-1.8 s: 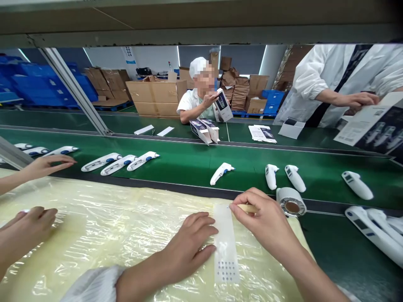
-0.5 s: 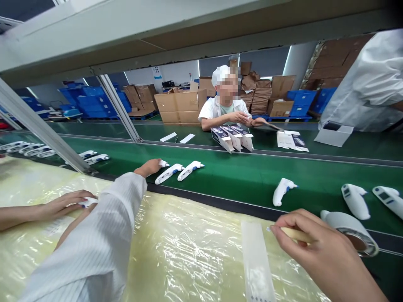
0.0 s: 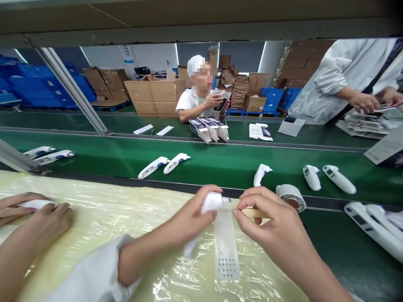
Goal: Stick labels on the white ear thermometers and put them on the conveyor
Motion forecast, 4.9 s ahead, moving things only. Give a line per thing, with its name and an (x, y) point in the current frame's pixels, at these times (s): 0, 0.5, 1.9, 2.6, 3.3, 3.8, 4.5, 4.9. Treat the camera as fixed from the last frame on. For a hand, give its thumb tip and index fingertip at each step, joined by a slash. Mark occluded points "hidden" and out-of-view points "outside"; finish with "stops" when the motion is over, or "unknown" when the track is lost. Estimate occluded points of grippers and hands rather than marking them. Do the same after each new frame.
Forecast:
white ear thermometer: (205, 217) (221, 224) (218, 222) (180, 164) (275, 168) stops
white label backing strip: (226, 245) (226, 245) (226, 245) (226, 245) (227, 235) (227, 236) (225, 242) (225, 238)
small beige-handled label pick: (252, 213) (248, 215) (251, 211) (248, 210) (251, 253) (249, 254) (243, 203) (239, 213)
left hand: (210, 207)/(216, 188) (225, 224)/(231, 206) (224, 208)/(227, 204) (185, 152)/(183, 149) (231, 275)/(238, 246) (231, 275)/(239, 246) (234, 267)/(234, 237) (229, 265)/(231, 248)
right hand: (238, 209)/(235, 215) (236, 212)/(234, 220) (241, 206)/(240, 214) (240, 208)/(237, 214) (245, 250)/(242, 259) (241, 252)/(241, 256) (227, 202)/(232, 205) (225, 211)/(228, 217)

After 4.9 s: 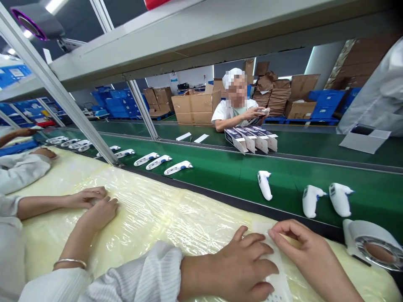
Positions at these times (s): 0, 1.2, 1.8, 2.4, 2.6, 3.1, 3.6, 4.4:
white ear thermometer: (159, 162) hidden (278, 241) (279, 243) (279, 244) (279, 243) (241, 195) (241, 178)
white label backing strip: (272, 264) (273, 278) (273, 278) (273, 278) (273, 278) (273, 278) (273, 278) (274, 271)
small beige-handled label pick: (291, 240) (299, 227) (317, 238) (315, 239) (315, 239) (313, 239) (347, 241) (291, 271)
right hand: (272, 232)/(274, 240) (280, 223)/(280, 225) (299, 229)/(293, 232) (295, 228)/(293, 236) (295, 230)/(292, 234) (291, 229)/(291, 235) (318, 229)/(316, 234) (288, 265)/(282, 275)

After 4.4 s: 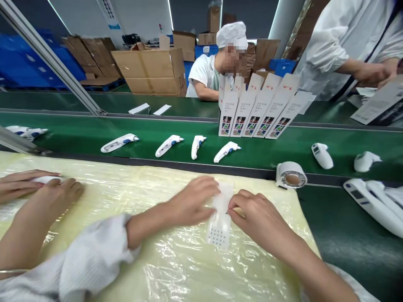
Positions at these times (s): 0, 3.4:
white label backing strip: (221, 216) (213, 200)
small beige-handled label pick: (236, 211) (237, 196)
left hand: (215, 203)/(221, 188) (216, 221)/(219, 200)
right hand: (234, 207)/(230, 215) (228, 194)/(232, 199)

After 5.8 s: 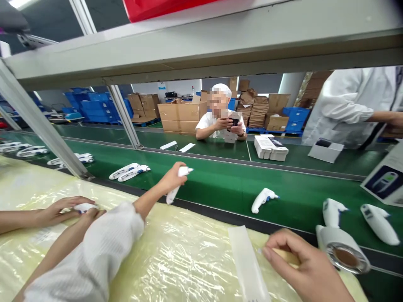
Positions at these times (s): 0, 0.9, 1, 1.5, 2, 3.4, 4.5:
white ear thermometer: (177, 182) (279, 268) (278, 268) (278, 268) (277, 268) (225, 189) (326, 221)
small beige-handled label pick: (283, 255) (290, 253) (290, 253) (290, 252) (289, 252) (288, 254) (278, 298)
left hand: (187, 178)/(187, 167) (263, 258)/(266, 238) (263, 258)/(266, 238) (264, 258)/(265, 235) (264, 258)/(263, 236) (232, 171)/(228, 168) outside/(267, 278)
right hand: (263, 248)/(269, 260) (272, 246)/(272, 253) (273, 246)/(272, 251) (272, 244)/(270, 249) (271, 244)/(271, 249) (274, 244)/(273, 253) (272, 292)/outside

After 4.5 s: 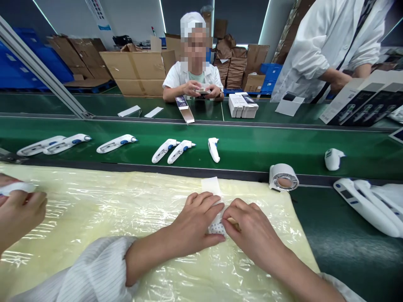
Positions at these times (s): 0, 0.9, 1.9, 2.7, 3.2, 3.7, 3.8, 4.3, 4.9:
white ear thermometer: (164, 150) (164, 150) (164, 150) (164, 150) (164, 150) (164, 150) (164, 150) (222, 169) (212, 207)
white label backing strip: (215, 206) (215, 204) (214, 204) (213, 200) (213, 200) (209, 174) stops
small beige-handled label pick: (232, 221) (235, 220) (233, 219) (234, 215) (231, 216) (243, 209) (243, 215) (259, 200) (254, 192)
left hand: (225, 241)/(226, 211) (221, 233)/(222, 205) (219, 235)/(224, 206) (219, 227)/(223, 205) (220, 227)/(224, 206) (228, 152)/(228, 149) (250, 147)/(243, 138) (230, 152)/(227, 147) (224, 200)/(226, 174)
right hand: (229, 218)/(225, 227) (230, 214)/(227, 221) (227, 218)/(228, 222) (228, 210)/(225, 218) (225, 213)/(225, 219) (233, 208)/(233, 215) (236, 212)/(234, 221) (243, 195)/(244, 205) (240, 187)/(239, 193)

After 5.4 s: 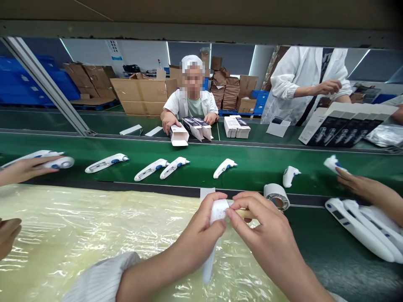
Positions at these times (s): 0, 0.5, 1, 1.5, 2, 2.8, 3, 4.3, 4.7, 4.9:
white ear thermometer: (214, 231) (215, 230) (215, 229) (233, 167) (241, 177) stops
white ear thermometer: (150, 169) (150, 169) (150, 169) (150, 169) (199, 170) (192, 240) (188, 239) (202, 239) (206, 239) (206, 238)
small beige-handled label pick: (243, 214) (243, 214) (242, 214) (281, 198) (229, 222) (229, 249) (225, 249) (239, 226) stops
left hand: (228, 219)/(226, 200) (226, 217)/(226, 201) (224, 212)/(227, 204) (239, 157)/(235, 155) (205, 167)/(202, 163) (220, 212)/(215, 214) (219, 212)/(217, 212) (217, 231)/(217, 211) (216, 228)/(218, 214) (216, 228)/(219, 214)
right hand: (232, 210)/(229, 215) (231, 210)/(229, 215) (232, 207)/(229, 214) (265, 193)/(265, 198) (223, 219)/(220, 224) (222, 245)/(220, 252) (220, 245)/(218, 255) (227, 222)/(223, 224) (226, 223)/(222, 228) (226, 223)/(222, 227)

